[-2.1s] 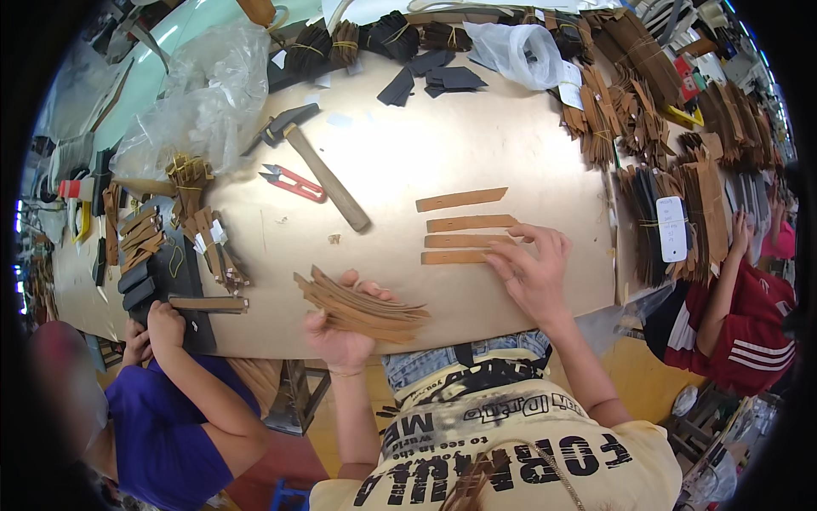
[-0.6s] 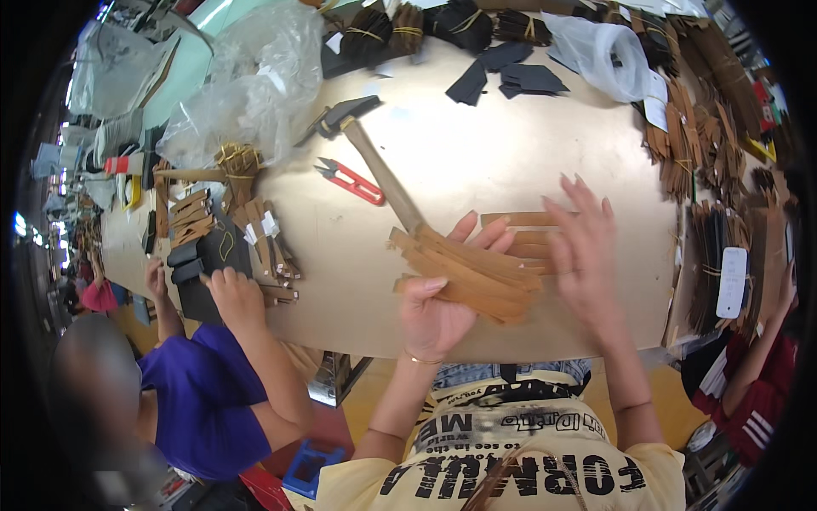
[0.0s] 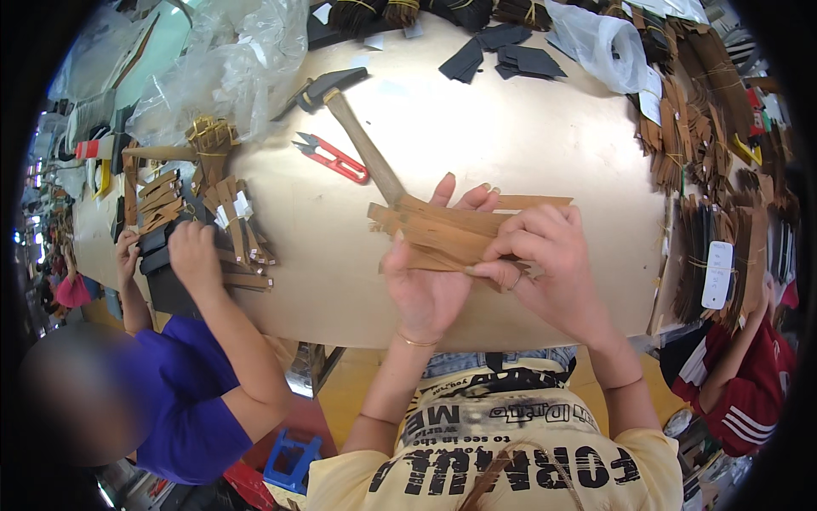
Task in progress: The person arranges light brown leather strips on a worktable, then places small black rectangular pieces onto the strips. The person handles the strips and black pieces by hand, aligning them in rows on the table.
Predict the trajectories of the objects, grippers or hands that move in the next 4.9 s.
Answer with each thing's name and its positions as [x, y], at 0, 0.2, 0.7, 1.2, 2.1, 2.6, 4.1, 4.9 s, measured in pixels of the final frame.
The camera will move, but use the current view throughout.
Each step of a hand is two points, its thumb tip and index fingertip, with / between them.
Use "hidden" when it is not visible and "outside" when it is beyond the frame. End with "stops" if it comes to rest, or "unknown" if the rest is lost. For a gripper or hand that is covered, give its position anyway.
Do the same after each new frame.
bunch of light brown leather strips: [444, 238] [419, 242] [387, 249] [442, 223] [432, 228] [440, 228] [447, 242] [335, 242]
light brown leather strip: hidden [460, 237] [506, 180] [520, 181] stops
left hand: [390, 231]/[448, 178] [327, 241]/[398, 181] [296, 256]/[358, 191] [379, 206]/[434, 165] [358, 226]/[421, 163] [379, 227]/[429, 166] [373, 241]/[445, 182] [258, 265]/[303, 201]
right hand: [481, 272]/[496, 254] [513, 227]/[525, 218] [534, 179]/[544, 176] [504, 240]/[513, 224] [477, 271]/[493, 245] [479, 263]/[491, 253] [476, 290]/[488, 250] [516, 307]/[522, 303]

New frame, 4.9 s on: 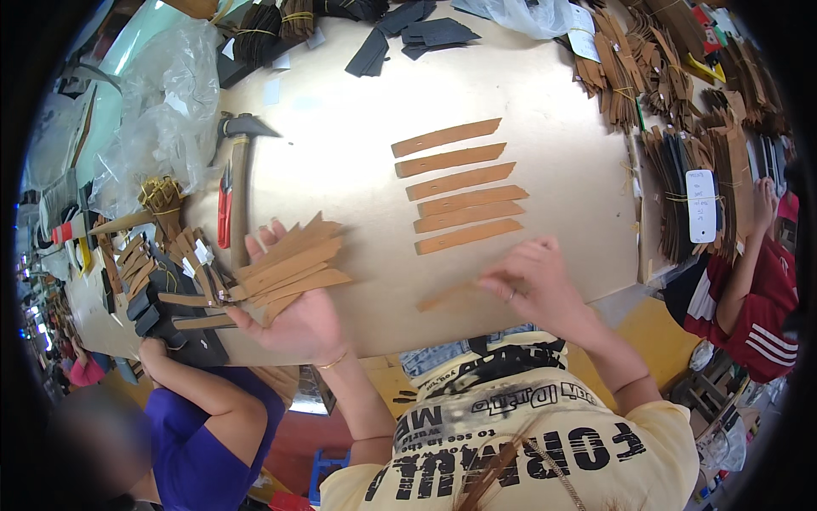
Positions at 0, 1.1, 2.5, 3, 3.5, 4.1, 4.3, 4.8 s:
bunch of light brown leather strips: [291, 266] [331, 256] [330, 253] [365, 243] [357, 250] [326, 250] [316, 251] [365, 247]
light brown leather strip: [456, 293] [475, 255] stops
light brown leather strip: hidden hidden hidden hidden [375, 201] [436, 115] stops
left hand: [227, 306]/[252, 235] [252, 296]/[290, 214] [255, 293]/[296, 211] [286, 269]/[343, 183] [278, 276]/[328, 195] unknown
right hand: [482, 289]/[488, 283] [496, 256]/[496, 221] [431, 207]/[425, 171] [423, 259]/[425, 226] [428, 233]/[433, 208] [458, 106]/[462, 103] [458, 105]/[462, 101] [427, 238]/[433, 214]

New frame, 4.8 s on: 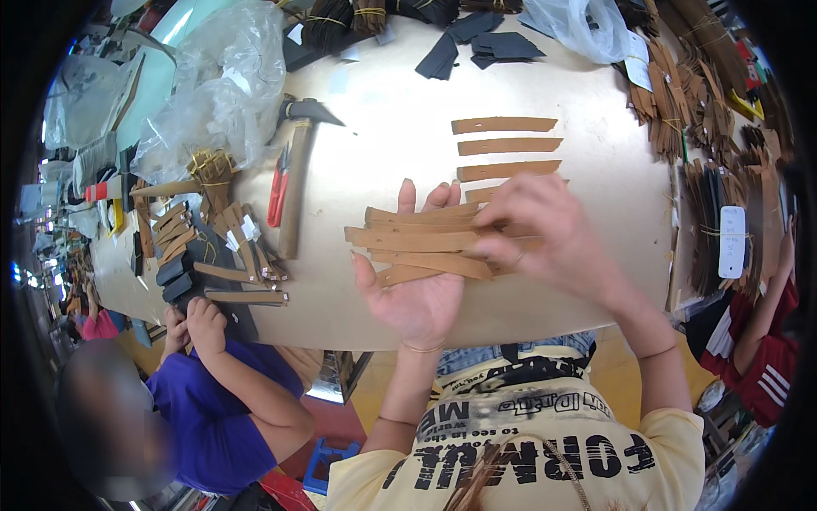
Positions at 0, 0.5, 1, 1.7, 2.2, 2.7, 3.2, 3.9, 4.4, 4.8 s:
bunch of light brown leather strips: [421, 243] [392, 255] [382, 267] [413, 272] [413, 266] [352, 270] [392, 263] [453, 264] [441, 254] [378, 249]
light brown leather strip: hidden hidden hidden hidden [420, 243] [498, 297] [516, 282] [520, 285] stops
light brown leather strip: hidden hidden hidden hidden hidden hidden hidden [456, 231] [472, 199] [461, 111]
left hand: [342, 257]/[406, 185] [317, 280]/[369, 209] [319, 294]/[367, 218] [382, 275]/[399, 221] [412, 258]/[416, 218] [318, 273]/[316, 237] [356, 267]/[359, 222] [453, 256]/[460, 209] [434, 246]/[441, 214] [358, 246]/[361, 212]
right hand: [483, 242]/[491, 219] [436, 285]/[438, 274] [426, 285]/[415, 262] [445, 272]/[447, 251] [466, 281]/[464, 255] [544, 304]/[522, 303] [569, 295]/[544, 289] [501, 281]/[511, 240] [494, 221]/[496, 208] [493, 102]/[488, 93]

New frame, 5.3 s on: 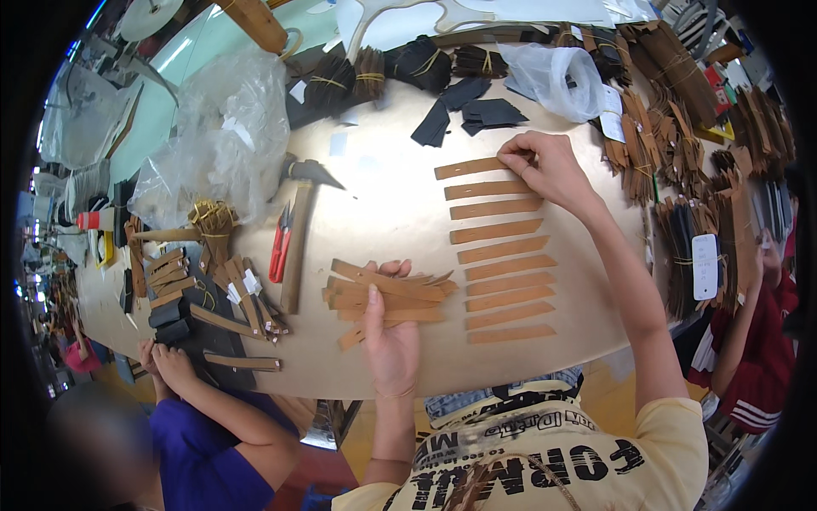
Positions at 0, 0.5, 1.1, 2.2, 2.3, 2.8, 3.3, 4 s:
bunch of light brown leather strips: [387, 295] [420, 294] [385, 315] [456, 337] [456, 337] [449, 319] [370, 304] [372, 297]
light brown leather strip: hidden [427, 276] [515, 339] hidden hidden hidden [510, 349] [510, 349]
light brown leather strip: hidden hidden hidden hidden hidden [451, 305] [461, 146] [472, 156]
left hand: [370, 292]/[374, 260] [396, 290]/[414, 245] [344, 317]/[355, 279] [402, 340]/[451, 285] [402, 341]/[454, 284] [390, 327]/[432, 271] [310, 324]/[335, 269] [309, 318]/[337, 260]
right hand: [508, 157]/[507, 154] [503, 225]/[502, 208] [526, 352]/[525, 340] [503, 355]/[512, 331] [489, 355]/[498, 332] [493, 316]/[507, 304] [484, 139]/[487, 138] [500, 138]/[503, 132]

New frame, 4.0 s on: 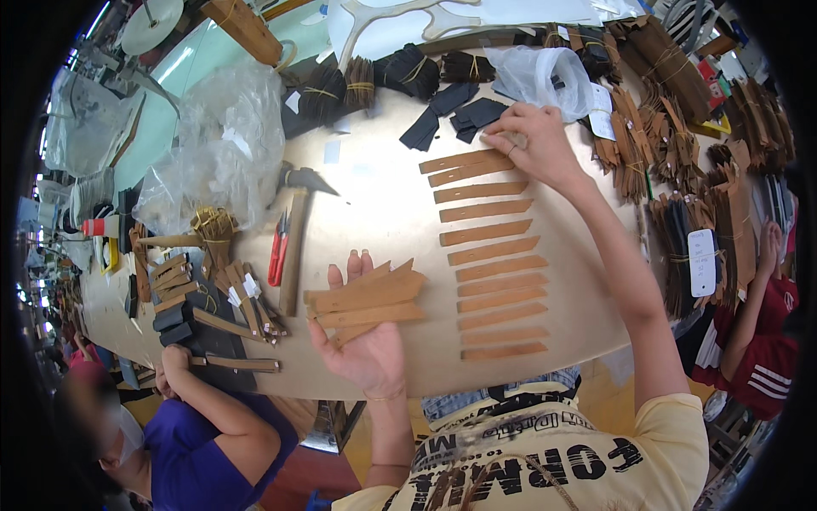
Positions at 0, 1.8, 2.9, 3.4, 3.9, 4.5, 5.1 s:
bunch of light brown leather strips: [365, 299] [431, 316] [376, 314] [379, 312] [337, 295] [274, 335] [290, 331]
light brown leather strip: hidden [432, 333] [501, 365] stops
light brown leather strip: hidden hidden hidden hidden hidden [363, 267] [365, 245]
left hand: [304, 319]/[331, 263] [349, 333]/[402, 266] [295, 353]/[333, 284] [296, 348]/[335, 276] [287, 327]/[321, 259] [237, 388]/[237, 323] [241, 389]/[244, 321]
right hand: [489, 141]/[492, 135] [481, 342]/[487, 331] [532, 364]/[537, 360] [505, 316]/[513, 303] [374, 302]/[377, 284] [387, 268]/[398, 262] [387, 243]/[392, 238]

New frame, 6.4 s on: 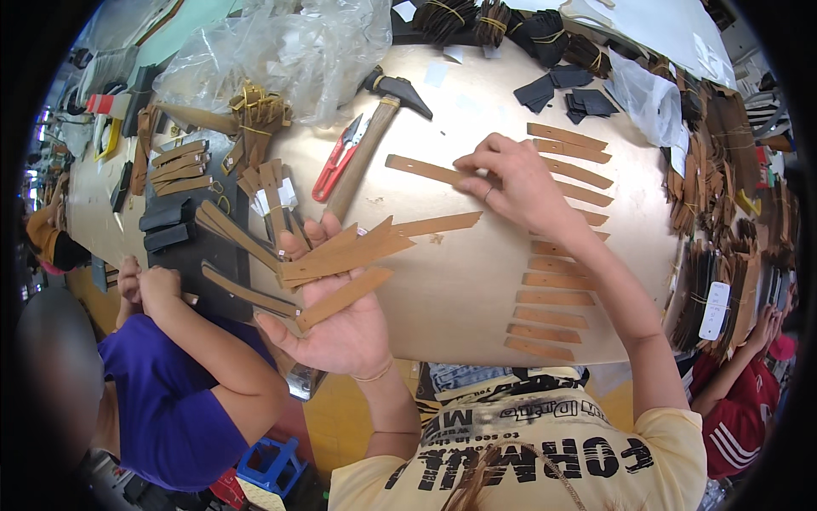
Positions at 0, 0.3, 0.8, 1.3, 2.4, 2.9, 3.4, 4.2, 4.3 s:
bunch of light brown leather strips: [345, 262] [348, 261] [354, 261] [356, 262] [386, 245] [375, 251] [329, 266] [368, 258] [369, 258]
light brown leather strip: [431, 171] [425, 197] [440, 198] stops
light brown leather strip: [434, 225] [434, 225] [432, 228] [435, 240] [438, 209] stops
light brown leather strip: hidden hidden hidden hidden hidden [387, 246] [429, 234] [447, 237] [447, 237]
right hand: [465, 182]/[465, 174] [456, 203]/[452, 191] [465, 230]/[464, 208] [457, 243]/[462, 234] [467, 189]/[465, 183] [446, 274]/[456, 263] [471, 245]/[470, 224] [485, 229]/[474, 200] [488, 230]/[476, 202]

